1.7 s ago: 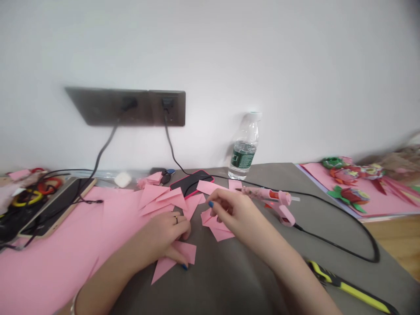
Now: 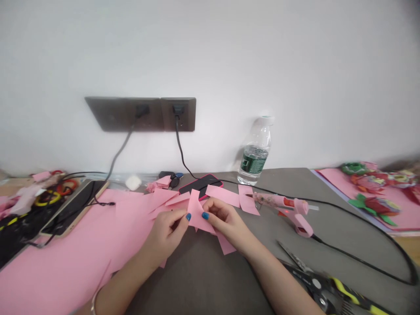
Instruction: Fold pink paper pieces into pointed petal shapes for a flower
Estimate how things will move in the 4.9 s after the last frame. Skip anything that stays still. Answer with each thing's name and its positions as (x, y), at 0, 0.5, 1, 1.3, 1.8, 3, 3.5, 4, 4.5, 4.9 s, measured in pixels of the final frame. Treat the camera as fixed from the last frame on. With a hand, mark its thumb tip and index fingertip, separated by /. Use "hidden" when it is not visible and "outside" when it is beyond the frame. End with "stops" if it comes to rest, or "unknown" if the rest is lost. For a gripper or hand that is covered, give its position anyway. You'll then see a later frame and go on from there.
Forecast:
folded pink paper piece: (198, 214) (201, 209) (198, 222) (196, 221) (197, 220) (195, 226) (205, 208) (196, 221) (190, 222) (199, 225)
left hand: (188, 214)/(178, 230) (196, 215)/(195, 218) (195, 217)/(195, 220) (188, 214)/(193, 214) (193, 218)/(193, 210) (192, 220)/(197, 228) (184, 217)/(190, 227) (185, 220)/(187, 234) (176, 199)/(182, 211) (206, 227)/(202, 227)
right hand: (201, 211)/(206, 215) (206, 209)/(211, 210) (200, 213)/(201, 214) (209, 207)/(203, 210) (210, 212)/(204, 213) (200, 215)/(198, 218) (222, 199)/(222, 206) (201, 219)/(202, 231) (211, 211)/(206, 215) (212, 210)/(202, 198)

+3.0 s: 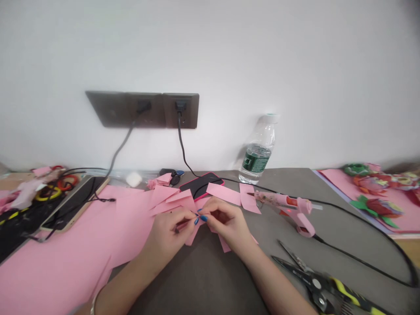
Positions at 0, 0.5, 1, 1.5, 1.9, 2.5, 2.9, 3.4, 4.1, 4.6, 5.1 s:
folded pink paper piece: (196, 224) (206, 206) (197, 219) (191, 219) (200, 223) (200, 220) (206, 224) (210, 220) (210, 221) (206, 218) (207, 217)
left hand: (193, 217)/(197, 226) (185, 215)/(191, 225) (186, 218)/(188, 232) (177, 197)/(183, 209) (207, 226)/(203, 225) (200, 218)/(186, 238) (195, 211)/(192, 209) (195, 218)/(195, 216) (196, 220)/(197, 218) (197, 218)/(198, 215) (194, 216)/(195, 212)
right hand: (201, 214)/(199, 216) (223, 198)/(223, 204) (202, 217)/(203, 229) (212, 209)/(207, 213) (213, 208)/(203, 196) (206, 209)/(208, 216) (206, 213)/(216, 229) (213, 210)/(215, 222) (212, 207)/(217, 223) (207, 207)/(204, 212) (209, 206)/(206, 216)

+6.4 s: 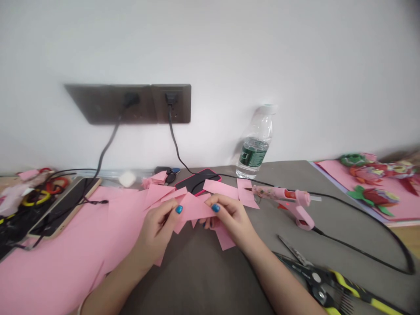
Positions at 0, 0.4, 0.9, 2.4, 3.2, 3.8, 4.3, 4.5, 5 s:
folded pink paper piece: (194, 208) (194, 209) (194, 206) (198, 227) (198, 222) (200, 220) (211, 212) (252, 231) (252, 231)
folded pink paper piece: (171, 196) (171, 196) (171, 196) (171, 196) (171, 196) (171, 196) (171, 196) (175, 199) (190, 219)
left hand: (180, 207)/(169, 225) (174, 213)/(169, 232) (174, 208)/(167, 229) (188, 213)/(189, 219) (182, 209)/(184, 220) (171, 222)/(167, 230) (168, 199)/(173, 189) (169, 200)/(175, 197) (179, 208)/(179, 193)
right hand: (209, 202)/(204, 214) (206, 210)/(208, 220) (209, 207)/(205, 220) (197, 214)/(196, 215) (205, 206)/(203, 208) (212, 200)/(213, 211) (224, 195)/(218, 194) (224, 202)/(216, 204) (198, 212)/(201, 218)

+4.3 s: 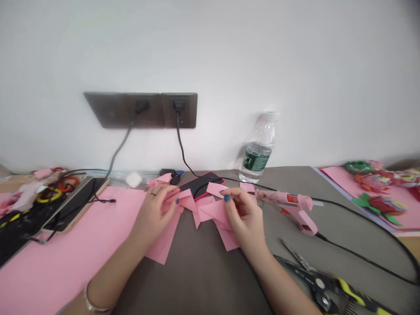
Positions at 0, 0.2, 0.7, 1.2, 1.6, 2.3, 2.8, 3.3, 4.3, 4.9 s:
folded pink paper piece: (215, 212) (254, 231) stops
folded pink paper piece: (180, 198) (180, 200) (196, 218) (205, 218) (205, 216) (201, 207) (201, 209) (200, 216) stops
left hand: (173, 200)/(178, 191) (174, 201)/(180, 198) (184, 209)/(185, 194) (187, 217)/(202, 208) (197, 221)/(203, 204) (188, 213)/(193, 206) (186, 208)/(194, 210) (190, 210)/(194, 213) (188, 213)/(194, 217) (177, 217)/(176, 231)
right hand: (228, 197)/(221, 196) (227, 204)/(219, 207) (202, 213)/(205, 219) (212, 205)/(215, 217) (211, 204)/(217, 218) (209, 209)/(208, 218) (209, 207)/(210, 215) (205, 208)/(208, 203) (207, 211)/(206, 214) (210, 212)/(213, 225)

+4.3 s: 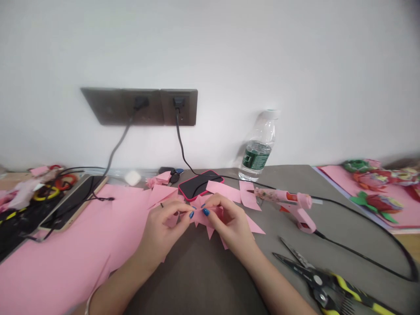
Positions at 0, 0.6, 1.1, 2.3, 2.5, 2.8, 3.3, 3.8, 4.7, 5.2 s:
folded pink paper piece: (200, 215) (198, 215) (226, 196) (223, 211) (223, 211) (223, 211) (223, 211) hidden hidden hidden
folded pink paper piece: (161, 192) (161, 192) (161, 192) (161, 192) (162, 192) (159, 189) (189, 220) (205, 214) (202, 207) (198, 213)
left hand: (187, 211)/(193, 215) (176, 215)/(175, 229) (168, 198)/(174, 204) (164, 194)/(164, 178) (161, 195)/(168, 181) (160, 190)/(168, 181) (194, 217)/(189, 216) (189, 209)/(191, 201) (187, 211)/(194, 208) (193, 212)/(196, 219)
right hand: (206, 209)/(205, 212) (210, 210)/(213, 223) (238, 193)/(231, 189) (233, 202)/(222, 195) (233, 201)/(221, 193) (222, 208)/(211, 206) (189, 241)/(195, 213) (212, 204)/(215, 218) (209, 208)/(216, 217) (200, 211)/(200, 213)

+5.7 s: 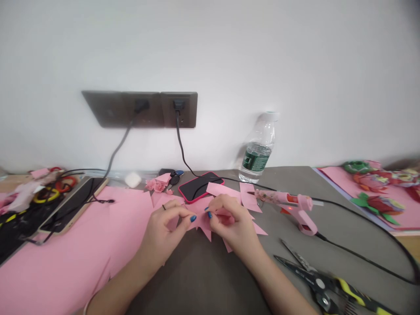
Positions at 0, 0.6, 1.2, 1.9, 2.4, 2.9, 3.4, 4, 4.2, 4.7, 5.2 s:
folded pink paper piece: (201, 216) (204, 221) (233, 204) (224, 211) (224, 211) hidden hidden hidden hidden hidden hidden
folded pink paper piece: (168, 199) (168, 199) (168, 199) (171, 199) (194, 220) (202, 214) (202, 209) (200, 216) (202, 215) (201, 219) (199, 214)
left hand: (192, 214)/(194, 224) (195, 220)/(199, 227) (165, 207)/(157, 218) (164, 197)/(176, 191) (200, 219)/(200, 216) (191, 219)/(196, 212) (190, 215)/(194, 207) (196, 219)/(200, 209) (192, 216)/(199, 214) (190, 217)/(198, 217) (192, 216)/(194, 209)
right hand: (213, 214)/(210, 218) (206, 210)/(210, 226) (241, 192)/(243, 208) (225, 202)/(221, 202) (208, 214)/(208, 223) (205, 214)/(206, 221) (208, 212)/(215, 224) (207, 212)/(214, 224) (207, 211)/(213, 222) (204, 212)/(211, 214) (206, 210)/(208, 214)

